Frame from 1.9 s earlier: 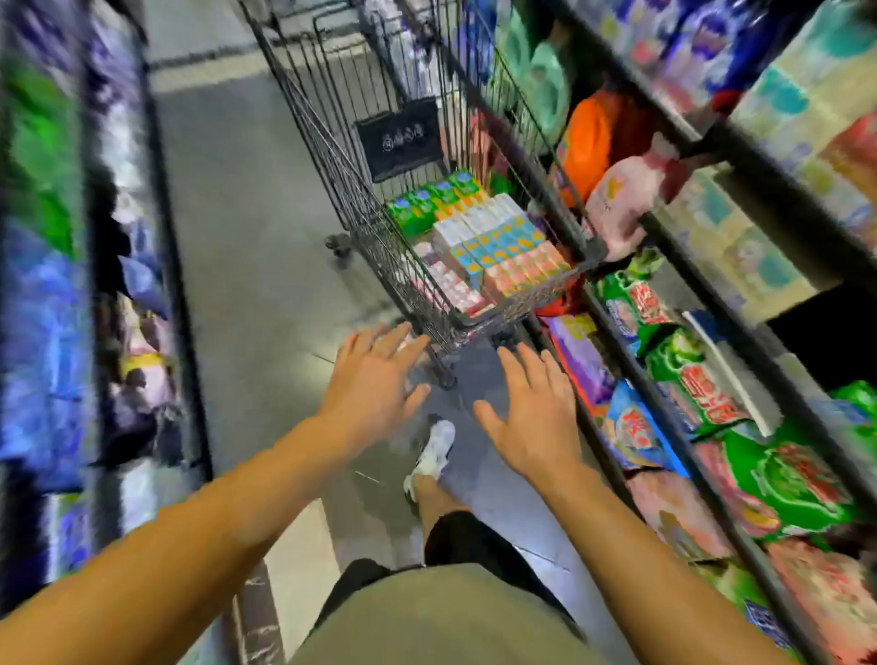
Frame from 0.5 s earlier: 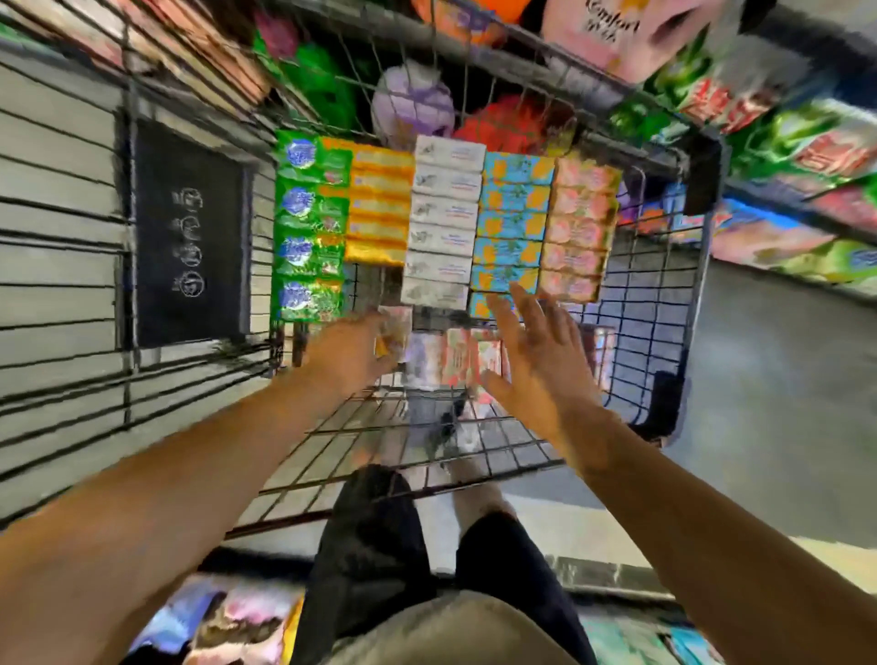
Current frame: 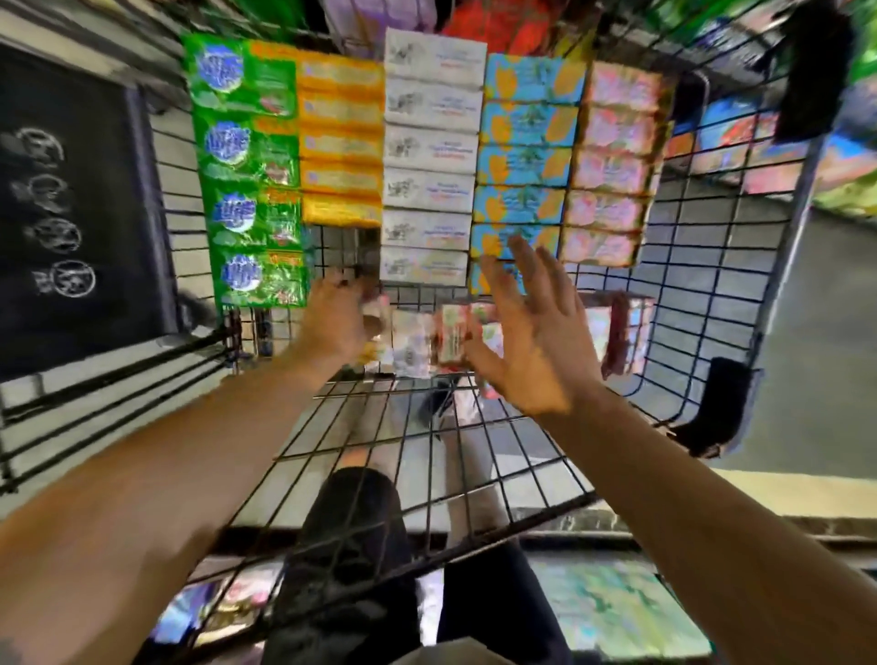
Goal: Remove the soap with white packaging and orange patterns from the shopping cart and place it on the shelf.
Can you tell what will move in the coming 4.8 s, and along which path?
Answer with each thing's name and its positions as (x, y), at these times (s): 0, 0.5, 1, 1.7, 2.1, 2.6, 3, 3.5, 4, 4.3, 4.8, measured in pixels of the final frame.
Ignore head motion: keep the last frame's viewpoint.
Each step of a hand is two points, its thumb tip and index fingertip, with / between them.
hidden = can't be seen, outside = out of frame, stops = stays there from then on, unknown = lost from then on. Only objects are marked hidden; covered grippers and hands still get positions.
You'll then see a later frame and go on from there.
white soap with orange pattern: (373, 333) (377, 345) (506, 336) (527, 335) (553, 350) (795, 393) outside outside outside outside outside
white soap with orange pattern: (411, 343) (411, 343) (411, 343) (408, 340) (406, 349) (598, 322) outside outside outside outside outside
left hand: (386, 330)/(369, 297) (380, 333)/(360, 307) (429, 303)/(427, 304) (400, 337)/(390, 301) (386, 325)/(403, 312) (548, 357)/(550, 316) outside/(851, 471) outside outside outside outside
right hand: (475, 339)/(493, 259) (465, 352)/(491, 262) (515, 340)/(525, 312) (538, 337)/(552, 311) (569, 356)/(584, 328) (830, 416)/(826, 390) outside outside outside outside outside

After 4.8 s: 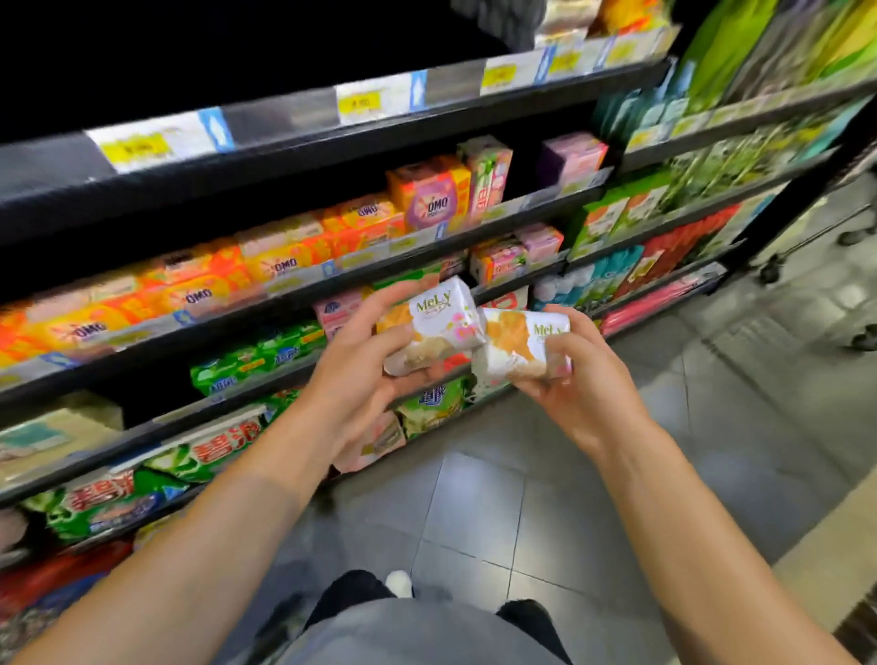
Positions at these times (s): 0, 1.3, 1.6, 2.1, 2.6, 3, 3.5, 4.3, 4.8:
white soap with orange pattern: (522, 344) (698, 83) (693, 91) (679, 98) (675, 108) (673, 116) (668, 116) (665, 116) (663, 123)
white soap with orange pattern: (430, 326) outside (638, 3) (606, 26) (626, 17) (619, 21) (610, 23) stops
left hand: (415, 329)/(424, 288) outside outside (582, 25)/(574, 9) (614, 53)/(589, 17) (603, 73)/(586, 24) (600, 67)/(580, 32) (600, 64)/(577, 28) (605, 53)/(571, 17)
right hand: (540, 357)/(532, 314) (706, 83)/(685, 75) (703, 93)/(683, 81) (690, 99)/(662, 90) (678, 115)/(666, 96) (673, 126)/(666, 102) (668, 127)/(663, 103) (663, 129)/(662, 102) (664, 137)/(657, 110)

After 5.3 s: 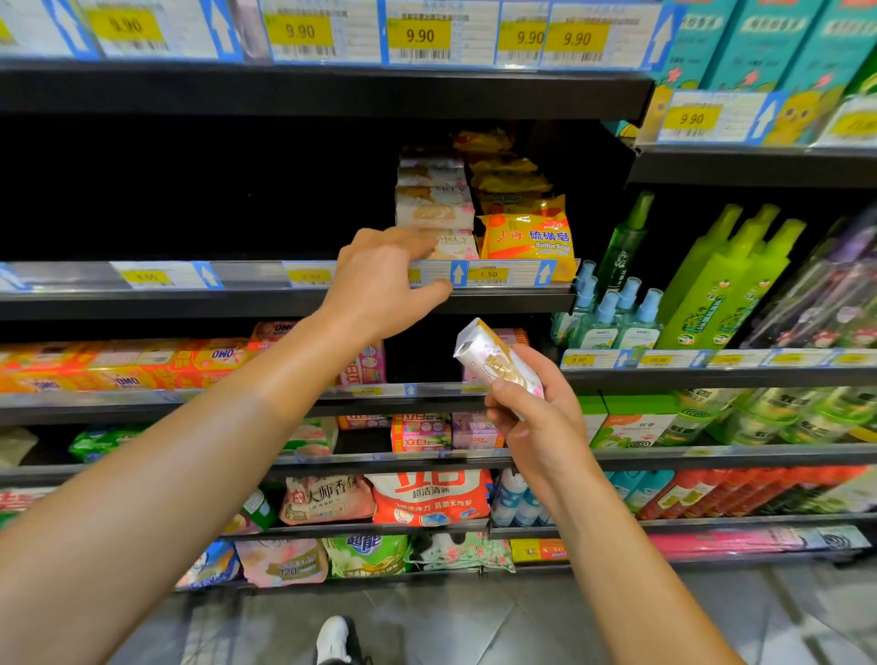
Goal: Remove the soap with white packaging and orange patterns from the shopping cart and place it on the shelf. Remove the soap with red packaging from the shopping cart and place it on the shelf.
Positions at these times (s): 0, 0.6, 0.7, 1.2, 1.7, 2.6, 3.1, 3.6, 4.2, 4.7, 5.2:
white soap with orange pattern: (497, 363) (461, 307) (455, 305) (435, 239) (439, 236) (438, 235) (437, 233) (437, 234) (433, 234) (433, 234) hidden
left hand: (448, 276)/(431, 234) (436, 332)/(438, 250) (434, 330)/(440, 253) (417, 274)/(413, 200) (419, 242)/(417, 196) (416, 248)/(406, 196) (407, 235)/(407, 202) (405, 235)/(402, 202) (376, 294)/(363, 241) (218, 580)/(211, 526) outside
right hand: (486, 384)/(501, 347) (458, 349)/(473, 238) (454, 348)/(461, 235) (467, 325)/(509, 230) (467, 336)/(498, 261) (462, 336)/(493, 259) (451, 315)/(477, 236) (448, 310)/(475, 235) (426, 343)/(448, 267) (274, 561)/(286, 473) outside

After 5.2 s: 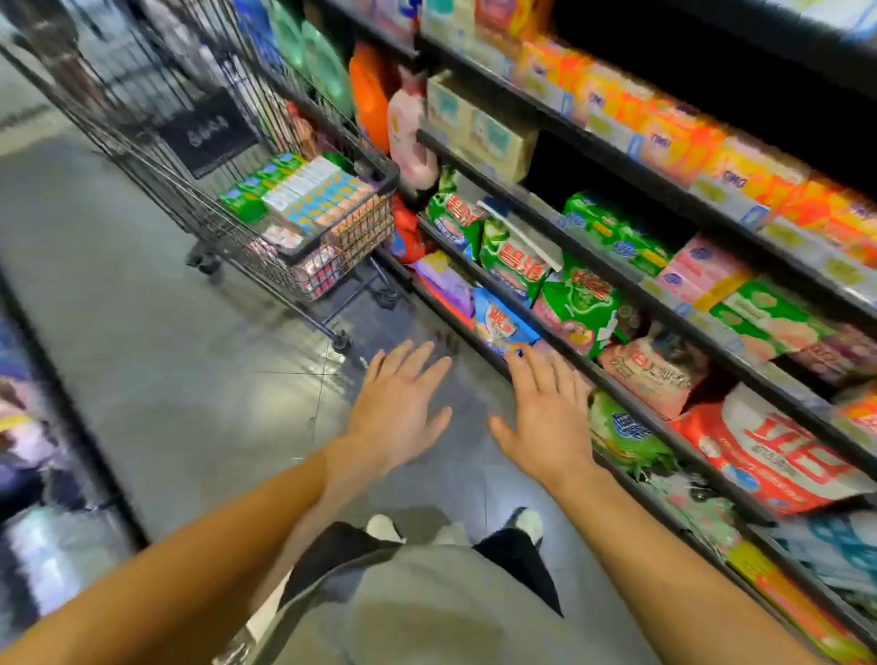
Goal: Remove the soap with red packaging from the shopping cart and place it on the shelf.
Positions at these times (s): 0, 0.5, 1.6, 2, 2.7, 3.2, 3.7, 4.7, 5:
red goat soap box: hidden hidden (263, 235) (263, 235) (253, 232) (261, 173) (255, 165) (241, 184) (236, 183)
left hand: (449, 406)/(447, 354) (274, 295)/(274, 267) (225, 158)/(240, 174) (252, 214)/(267, 217) (255, 230)/(265, 231) (258, 168)/(265, 166) (260, 141)/(267, 155) (245, 177)/(242, 178) (243, 175)/(242, 177)
right hand: (489, 411)/(513, 347) (321, 286)/(330, 235) (256, 182)/(290, 167) (259, 215)/(292, 200) (267, 222)/(297, 213) (238, 179)/(272, 172) (268, 161)/(267, 174) (256, 234)/(274, 228) (255, 226)/(269, 224)

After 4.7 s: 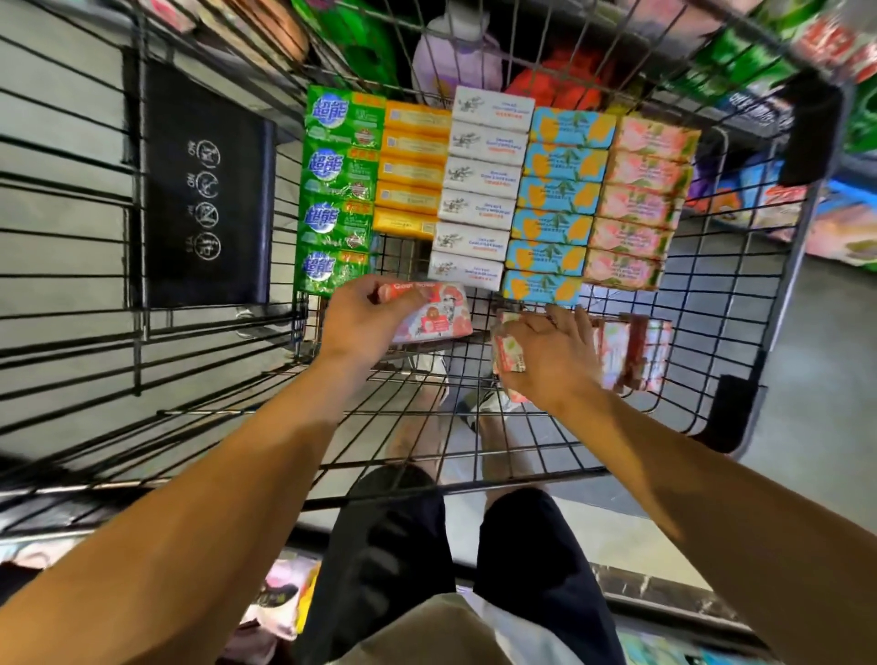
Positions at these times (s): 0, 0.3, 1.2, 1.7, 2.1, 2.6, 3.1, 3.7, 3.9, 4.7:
red goat soap box: (426, 311) (413, 313) (767, 382) hidden hidden hidden hidden hidden hidden hidden
red goat soap box: (511, 350) (501, 351) (807, 374) outside hidden hidden hidden hidden hidden hidden
left hand: (425, 292)/(410, 292) (417, 290)/(399, 284) (715, 379)/(704, 229) unknown
right hand: (501, 367)/(498, 323) (489, 356)/(488, 324) (835, 361)/(812, 299) outside unknown

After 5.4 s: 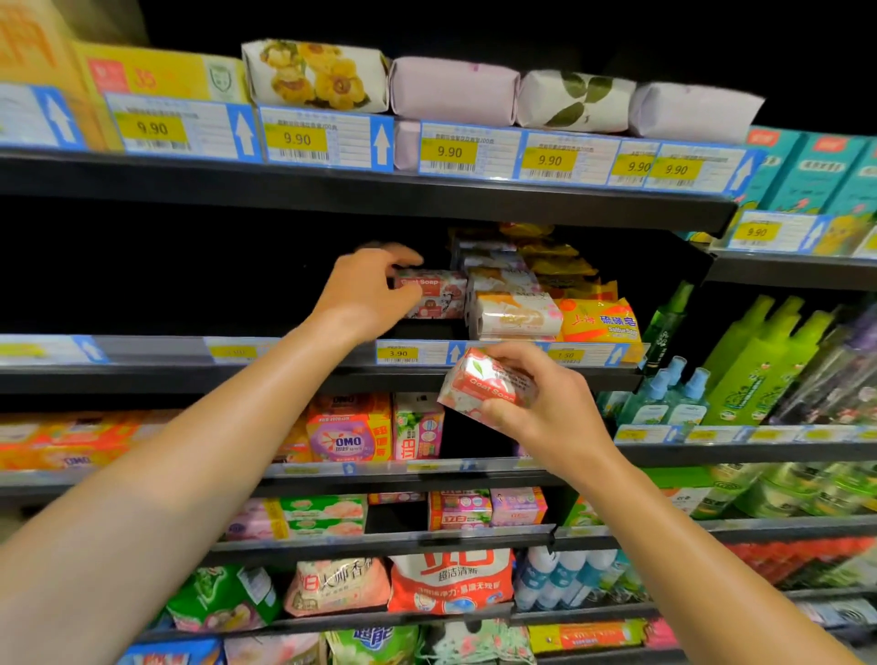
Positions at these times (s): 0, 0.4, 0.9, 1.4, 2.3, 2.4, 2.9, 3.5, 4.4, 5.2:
red goat soap box: (430, 295) (436, 295) (436, 295) (436, 295) (421, 271) (426, 269) (432, 270) hidden hidden hidden
red goat soap box: (485, 389) (450, 381) (406, 301) (425, 315) (416, 300) (422, 298) (436, 296) (397, 312) hidden hidden
left hand: (414, 283)/(422, 253) (431, 375)/(440, 318) (384, 294)/(368, 257) (406, 303)/(403, 288) (404, 302)/(403, 267) (405, 297)/(405, 267) (434, 303)/(421, 252) (249, 494)/(238, 425) unknown
right hand: (480, 402)/(484, 348) (445, 391)/(456, 313) (447, 421)/(459, 357) (442, 432)/(455, 363) (433, 427)/(441, 354) (432, 429)/(440, 355) (428, 442)/(432, 357) (287, 561)/(308, 467) outside outside

